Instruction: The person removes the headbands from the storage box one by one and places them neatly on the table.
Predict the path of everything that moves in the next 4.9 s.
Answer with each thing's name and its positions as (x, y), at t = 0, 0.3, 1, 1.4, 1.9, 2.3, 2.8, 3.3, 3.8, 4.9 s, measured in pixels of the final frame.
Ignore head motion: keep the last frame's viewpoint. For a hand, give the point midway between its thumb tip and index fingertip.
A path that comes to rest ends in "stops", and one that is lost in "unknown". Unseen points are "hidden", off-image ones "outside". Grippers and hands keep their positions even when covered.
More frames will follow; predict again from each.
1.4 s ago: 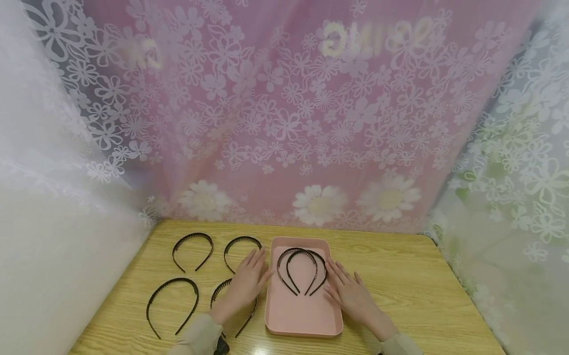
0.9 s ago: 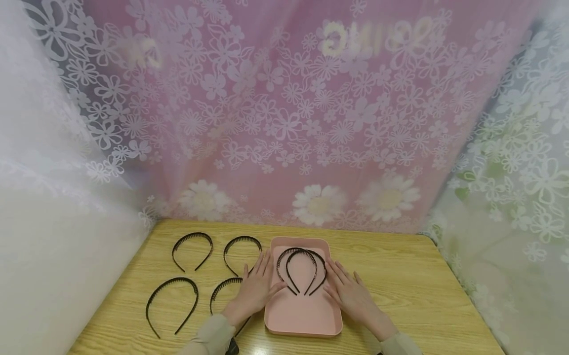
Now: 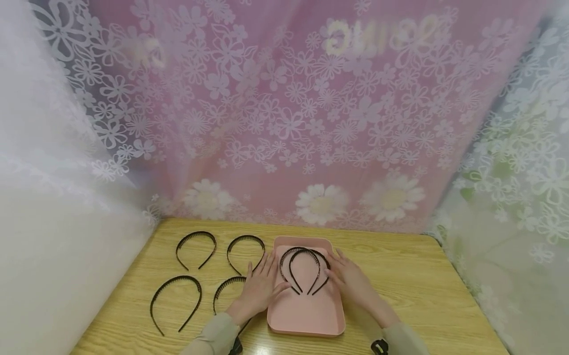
black toothed headband: (300, 268) (300, 268) (300, 268) (299, 269) (300, 269) (303, 266) (311, 253) (321, 249) (333, 246) (361, 255)
right hand: (331, 261) (329, 244) (323, 250) (321, 258) (322, 257) (326, 252) (337, 241) (346, 238) (358, 236) (386, 249)

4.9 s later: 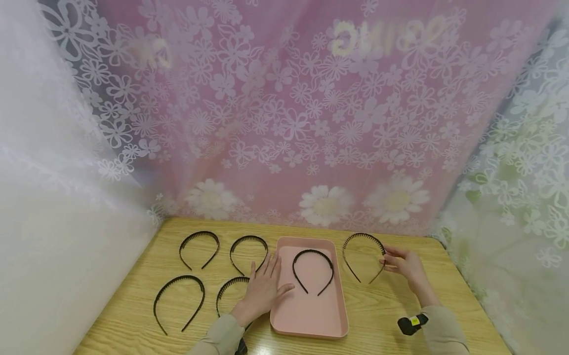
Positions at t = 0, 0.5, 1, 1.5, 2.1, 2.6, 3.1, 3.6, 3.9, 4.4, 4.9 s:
black toothed headband: (365, 256) (365, 265) (363, 268) stops
right hand: (390, 251) (390, 259) (387, 261) (388, 263) (390, 253) (381, 243) (365, 240) (341, 240) (331, 241) (323, 246) (323, 251)

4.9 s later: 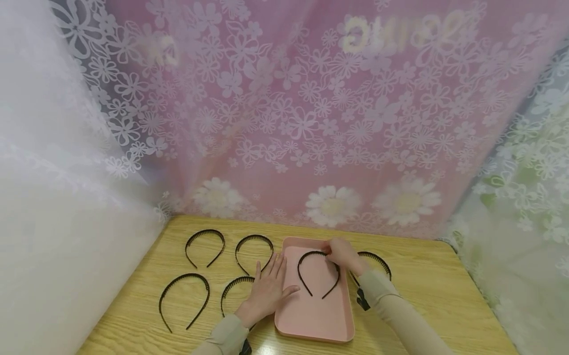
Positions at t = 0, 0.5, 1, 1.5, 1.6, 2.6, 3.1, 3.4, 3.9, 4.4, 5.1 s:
black toothed headband: (319, 273) (320, 280) (321, 277) (323, 278) (323, 278) (328, 273) (333, 268) (338, 266) (352, 266) (369, 266) (398, 269)
right hand: (330, 253) (328, 258) (329, 254) (333, 251) (334, 252) (343, 248) (349, 244) (354, 242) (369, 241) (386, 243) (415, 248)

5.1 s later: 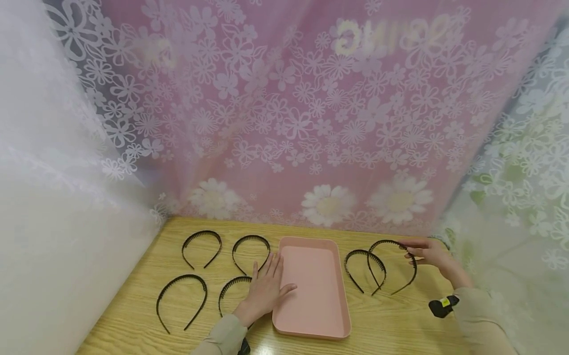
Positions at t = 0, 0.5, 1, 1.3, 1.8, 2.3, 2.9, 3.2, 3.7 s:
black toothed headband: (392, 265) (408, 269) (418, 277) stops
right hand: (408, 245) (423, 248) (432, 255) (432, 257) (428, 259) (426, 259) (428, 262) (423, 255) (401, 248)

